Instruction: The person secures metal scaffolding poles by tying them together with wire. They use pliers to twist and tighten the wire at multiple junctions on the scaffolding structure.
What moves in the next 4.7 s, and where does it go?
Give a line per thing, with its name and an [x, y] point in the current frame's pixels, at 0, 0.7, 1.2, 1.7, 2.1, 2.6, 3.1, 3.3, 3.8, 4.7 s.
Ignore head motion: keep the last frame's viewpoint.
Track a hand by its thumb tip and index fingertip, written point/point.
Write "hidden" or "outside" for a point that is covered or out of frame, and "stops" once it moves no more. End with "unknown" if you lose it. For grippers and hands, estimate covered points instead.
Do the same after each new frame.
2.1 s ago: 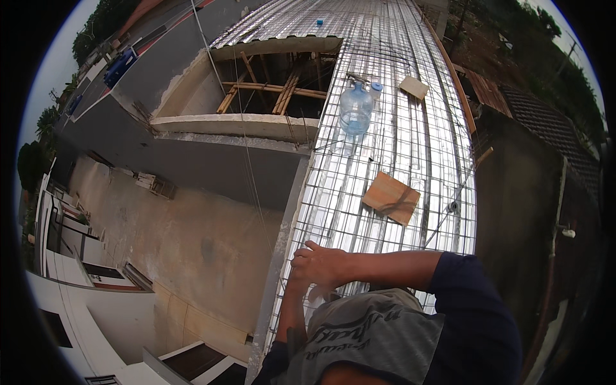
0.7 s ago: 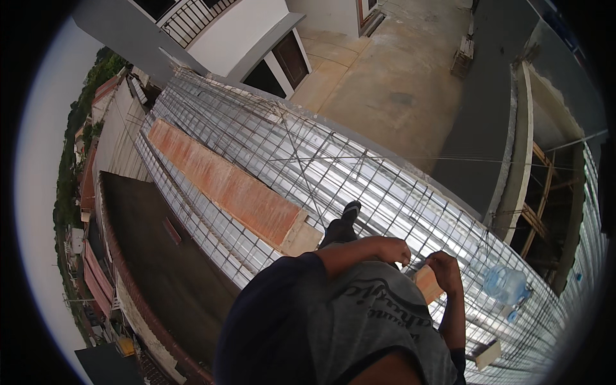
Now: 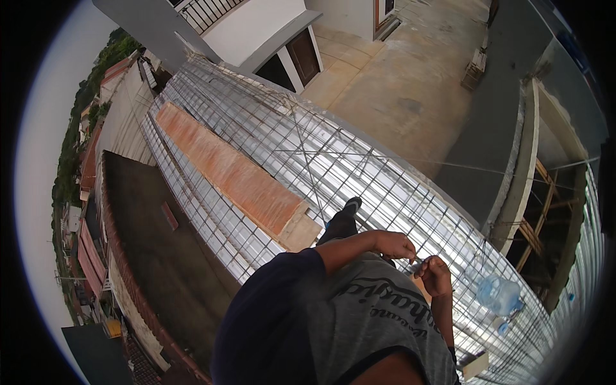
thin metal tie wire: [419, 264] [397, 198] [378, 165] [371, 143] [366, 131] [344, 131] [282, 114] [270, 101] [236, 84] [209, 56]
left hand: [411, 256]/[408, 261] [388, 199]/[389, 204] [369, 167]/[368, 170] [362, 143]/[364, 145] [357, 131]/[360, 139] [333, 129]/[336, 134] [274, 118]/[279, 124] [261, 106]/[267, 112] [227, 94]/[232, 99] [205, 54]/[209, 58]
right hand: [432, 260]/[427, 262] [406, 205]/[403, 194] [382, 162]/[386, 165] [380, 140]/[381, 143] [373, 129]/[376, 135] [351, 129]/[355, 131] [293, 105]/[292, 107] [276, 92]/[279, 94] [241, 72]/[245, 74] [211, 54]/[212, 58]

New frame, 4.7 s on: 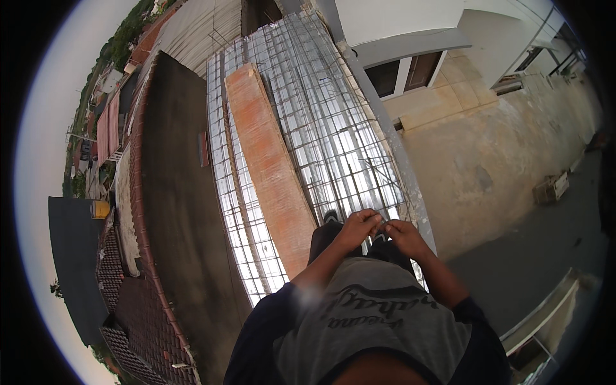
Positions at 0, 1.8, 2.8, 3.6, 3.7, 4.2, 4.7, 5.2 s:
thin metal tie wire: [383, 222] [398, 214] [380, 203] [385, 189] [384, 189] [390, 194] [385, 195] [384, 191]
left hand: [379, 219]/[380, 221] [394, 200]/[393, 205] [376, 203]/[374, 206] [382, 189]/[382, 189] [382, 188]/[382, 188] [387, 194]/[386, 194] [381, 195]/[381, 195] [380, 189]/[380, 189]
right hand: [388, 227]/[384, 230] [402, 222]/[400, 220] [387, 205]/[384, 205] [404, 194]/[404, 196] [403, 198]/[403, 199] [393, 194]/[392, 196] [388, 195]/[387, 196] [388, 191]/[388, 192]

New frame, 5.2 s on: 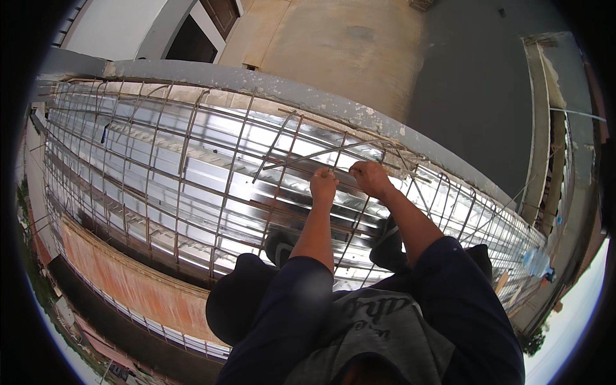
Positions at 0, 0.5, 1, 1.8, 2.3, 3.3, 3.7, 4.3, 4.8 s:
thin metal tie wire: [342, 171] [341, 158] [342, 156] [341, 150] [341, 153] [340, 152] [339, 156] [342, 150] hidden
left hand: [329, 172]/[327, 170] [344, 173]/[344, 172] [349, 173]/[339, 170] [344, 158]/[347, 158] [341, 156]/[346, 158] [341, 161]/[340, 156] [341, 162]/[342, 164] [333, 145]/[331, 151] [296, 138]/[299, 138]
right hand: [353, 171]/[352, 169] [350, 141]/[351, 139] [352, 139]/[349, 139] [347, 141]/[347, 140] [345, 150]/[344, 151] [340, 155]/[343, 151] [342, 147]/[344, 148] [346, 155]/[349, 151] [369, 314]/[355, 297]

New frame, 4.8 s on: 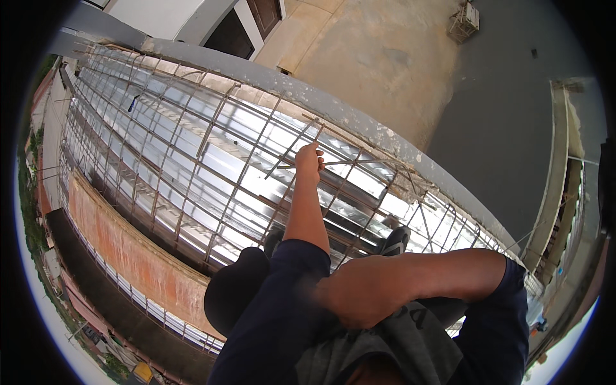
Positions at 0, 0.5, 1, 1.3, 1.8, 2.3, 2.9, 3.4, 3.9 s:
black-handled pliers: hidden hidden [341, 181] [344, 193] [396, 173] [386, 163] [381, 161] [381, 162] [374, 176]
left hand: [314, 144]/[316, 145] [324, 108]/[323, 110] [325, 207]/[317, 188] [335, 205]/[328, 189] [337, 164]/[334, 159] [352, 164]/[352, 160] [348, 157]/[350, 151] [352, 157]/[356, 151] [365, 173]/[370, 151]
right hand: [347, 319]/[337, 301] [321, 326]/[317, 318] [362, 198]/[366, 198] [353, 206]/[359, 202] [417, 192]/[408, 177] [396, 175]/[394, 156] [383, 174]/[388, 153] [382, 174]/[391, 156] [382, 191]/[383, 190]

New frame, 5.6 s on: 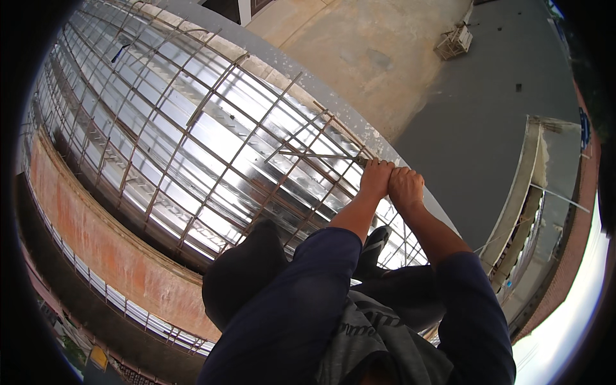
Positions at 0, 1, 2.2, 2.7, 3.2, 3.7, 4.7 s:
thin metal tie wire: hidden hidden hidden [352, 161] hidden hidden [440, 154]
black-handled pliers: [379, 167] [382, 184] [384, 182] [374, 185] [370, 208] [347, 215] [393, 234]
left hand: [390, 176]/[389, 171] [376, 186]/[381, 173] [380, 182]/[386, 170] [348, 173]/[349, 166] [335, 138]/[336, 136] [352, 139]/[355, 143] [436, 147]/[436, 153]
right hand: [396, 184]/[401, 178] [383, 202]/[388, 197] [384, 199]/[390, 193] [383, 208]/[379, 210] [381, 225]/[369, 203] [358, 230]/[345, 211] [448, 149]/[438, 150]

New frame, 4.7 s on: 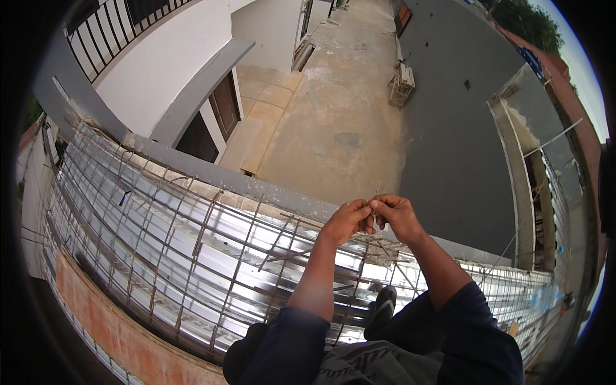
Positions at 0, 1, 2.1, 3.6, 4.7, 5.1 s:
thin metal tie wire: [372, 210] [356, 200] [359, 202] [371, 200] [368, 208] [369, 204]
left hand: [368, 206]/[372, 210] [345, 183]/[353, 185] [344, 183]/[352, 190] [362, 187]/[368, 193] [369, 203]/[371, 199] [369, 205]/[373, 201]
right hand: [373, 203]/[369, 208] [366, 205]/[363, 211] [372, 207]/[360, 219] [380, 204]/[381, 205] [376, 216]/[378, 217] [379, 213]/[383, 214]

